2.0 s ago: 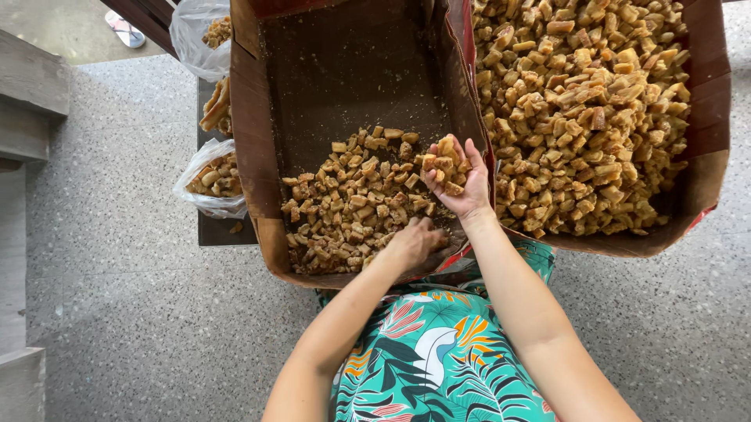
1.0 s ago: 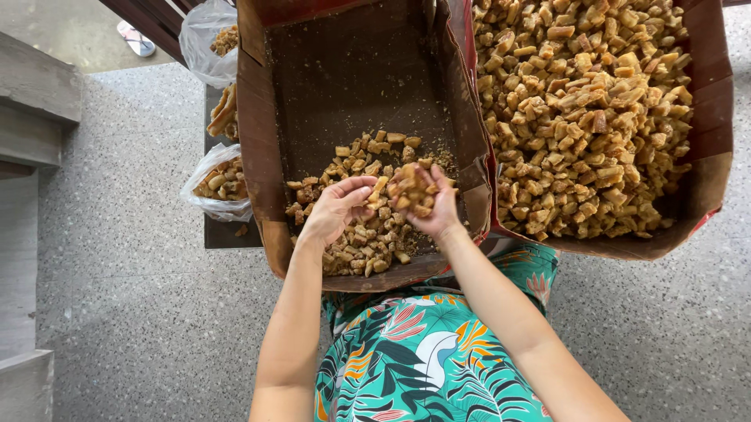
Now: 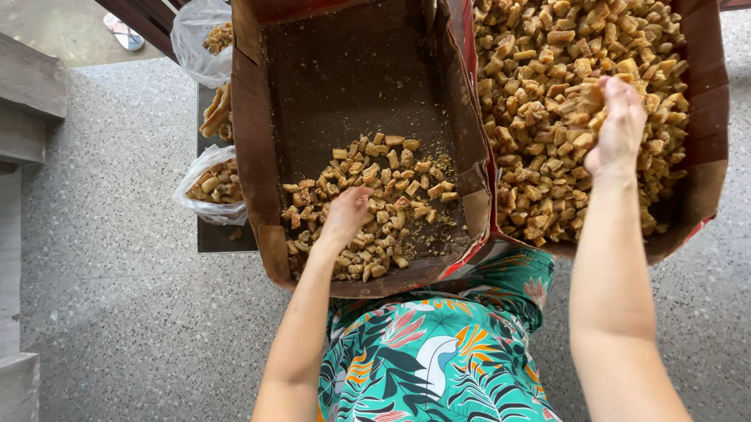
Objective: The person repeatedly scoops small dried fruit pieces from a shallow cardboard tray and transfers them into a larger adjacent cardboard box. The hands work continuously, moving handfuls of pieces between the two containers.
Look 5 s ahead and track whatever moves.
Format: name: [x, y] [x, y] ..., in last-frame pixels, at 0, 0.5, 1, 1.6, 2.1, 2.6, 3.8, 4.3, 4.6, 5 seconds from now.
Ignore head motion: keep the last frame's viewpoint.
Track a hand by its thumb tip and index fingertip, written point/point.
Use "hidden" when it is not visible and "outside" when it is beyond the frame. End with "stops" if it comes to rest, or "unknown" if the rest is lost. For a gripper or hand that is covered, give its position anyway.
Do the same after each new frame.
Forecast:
handful of golden dried fruit pieces: hidden hidden hidden [453, 183] [452, 187] [452, 186] [452, 180] [441, 183] [412, 202] [422, 204]
left hand: [368, 203]/[373, 193] [448, 201]/[454, 183] [410, 204]/[395, 188] [413, 228]/[412, 204] [409, 215]/[407, 206] [433, 226]/[440, 212] [444, 247]/[453, 244] [400, 218]/[403, 210] [394, 203]/[402, 176] [369, 218]/[382, 199]
right hand: [613, 74]/[604, 76] [498, 136]/[507, 119] [435, 178]/[429, 181] [471, 160]/[452, 168] [470, 167]/[454, 172] [477, 168]/[458, 168] [485, 165]/[464, 161] [476, 163]/[455, 161] [432, 176]/[413, 181] [441, 185]/[420, 185]

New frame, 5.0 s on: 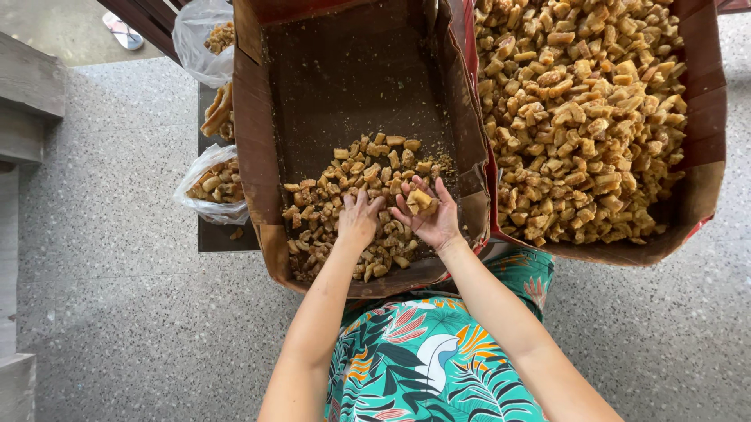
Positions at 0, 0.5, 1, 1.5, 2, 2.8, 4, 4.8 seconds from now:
left hand: [367, 216]/[381, 197] [353, 203]/[354, 192] [375, 181]/[382, 166] [379, 196]/[381, 188] [399, 194]/[401, 178] [383, 187]/[384, 178] [411, 204]/[413, 183] [411, 209]/[418, 191]
right hand: [440, 182]/[419, 182] [426, 185]/[410, 190] [440, 182]/[427, 188] [449, 181]/[432, 174] [440, 182]/[418, 181] [625, 79]/[682, 66] [425, 198]/[428, 181] [429, 183]/[405, 176]

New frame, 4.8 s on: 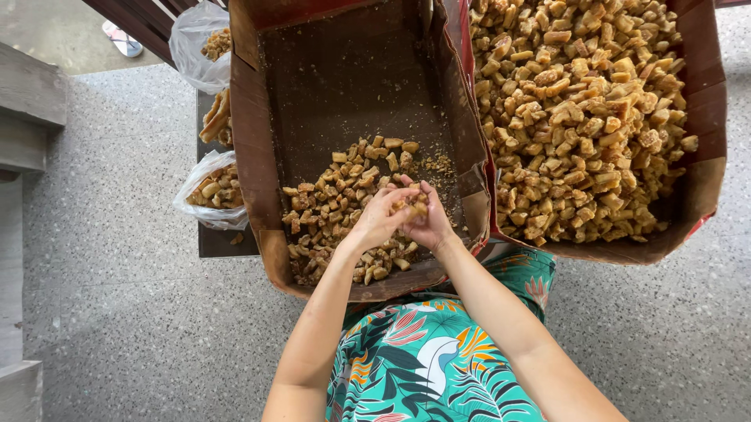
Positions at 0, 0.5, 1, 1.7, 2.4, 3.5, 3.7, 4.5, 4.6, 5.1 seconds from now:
handful of golden dried fruit pieces: [413, 209] [416, 206] [425, 198] [429, 192] [435, 197] [431, 199] stops
left hand: [406, 210]/[413, 192] [370, 193]/[384, 169] [409, 163]/[405, 136] [391, 193]/[388, 179] [393, 227]/[398, 209] [394, 217]/[391, 214] [388, 221]/[391, 212] [384, 200]/[384, 197] [393, 195]/[396, 190] [364, 206]/[369, 191]
right hand: [424, 183]/[400, 177] [431, 181]/[412, 181] [442, 185]/[425, 179] [449, 180]/[427, 175] [449, 178]/[439, 172] [451, 178]/[434, 171] [450, 178]/[430, 169] [447, 178]/[425, 169] [444, 178]/[420, 171] [437, 175]/[426, 167]

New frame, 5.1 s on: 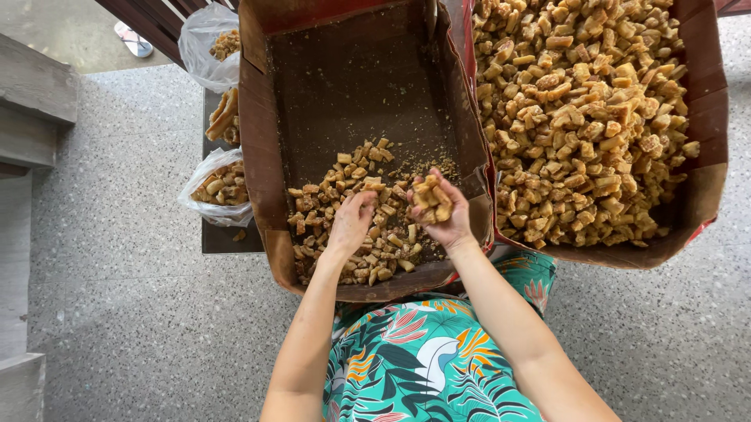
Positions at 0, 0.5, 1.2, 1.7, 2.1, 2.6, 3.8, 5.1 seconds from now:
handful of golden dried fruit pieces: [431, 200] [608, 115] hidden hidden hidden hidden hidden hidden
handful of golden dried fruit pieces: hidden hidden hidden [407, 188] [433, 208] [426, 205] [436, 199] [418, 203]
left hand: [370, 207]/[374, 193] [410, 234]/[417, 219] [409, 234]/[414, 224] [369, 204]/[374, 189] [373, 185]/[383, 167] [373, 205]/[375, 197] [386, 224]/[391, 198] [356, 208]/[361, 192]
right hand: [443, 178]/[432, 171] [633, 78]/[659, 52] [405, 198]/[403, 184] [412, 184]/[396, 177] [441, 185]/[426, 190] [442, 182]/[421, 184] [454, 177]/[435, 179] [434, 178]/[418, 189]

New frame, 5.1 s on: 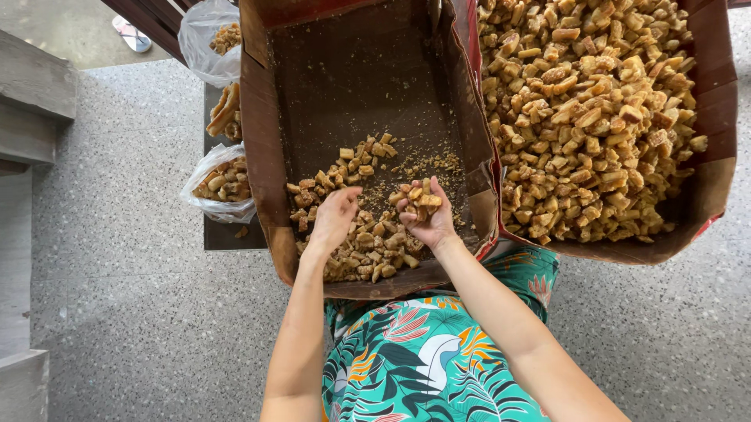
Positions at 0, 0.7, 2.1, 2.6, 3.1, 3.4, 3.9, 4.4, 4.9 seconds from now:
handful of golden dried fruit pieces: [419, 200] [594, 71] hidden hidden hidden hidden hidden hidden hidden
handful of golden dried fruit pieces: hidden hidden hidden [393, 213] [398, 218] [404, 217] [411, 215] [409, 217] [402, 220]
left hand: [356, 205]/[361, 189] [329, 213]/[327, 200] [349, 222]/[345, 208] [380, 219]/[390, 197] [385, 207]/[391, 195] [371, 205]/[379, 187] [329, 195]/[325, 173] [351, 226]/[348, 209] [358, 219]/[363, 203]
right hand: [435, 176]/[419, 186] [666, 34]/[635, 48] [419, 193]/[412, 194] [412, 190]/[381, 194] [410, 194]/[388, 199] [418, 194]/[392, 196] [418, 193]/[404, 189] [416, 198]/[405, 190] [418, 192]/[398, 190]

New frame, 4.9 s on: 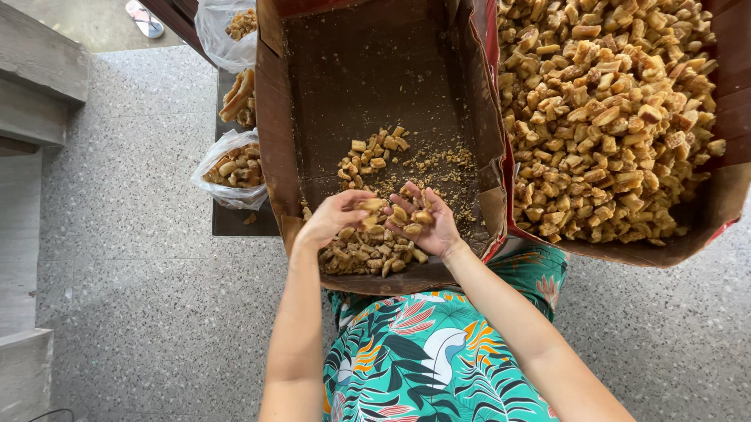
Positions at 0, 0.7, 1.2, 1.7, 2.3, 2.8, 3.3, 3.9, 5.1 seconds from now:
handful of golden dried fruit pieces: [412, 216] [428, 205] hidden hidden hidden hidden hidden hidden hidden
left hand: [367, 213]/[373, 197] [352, 218]/[353, 199] [374, 260]/[352, 216] [377, 219]/[373, 196] [364, 182]/[360, 165] [368, 181]/[370, 164] [380, 159]/[384, 145] [391, 186]/[394, 173] [369, 169]/[376, 155]
right hand: [429, 188]/[409, 185] [437, 178]/[425, 184] [597, 36]/[651, 19] [461, 167]/[468, 148] [435, 193]/[431, 188] [414, 202]/[410, 201] [431, 182]/[415, 188] [454, 179]/[424, 177] [451, 177]/[427, 176]

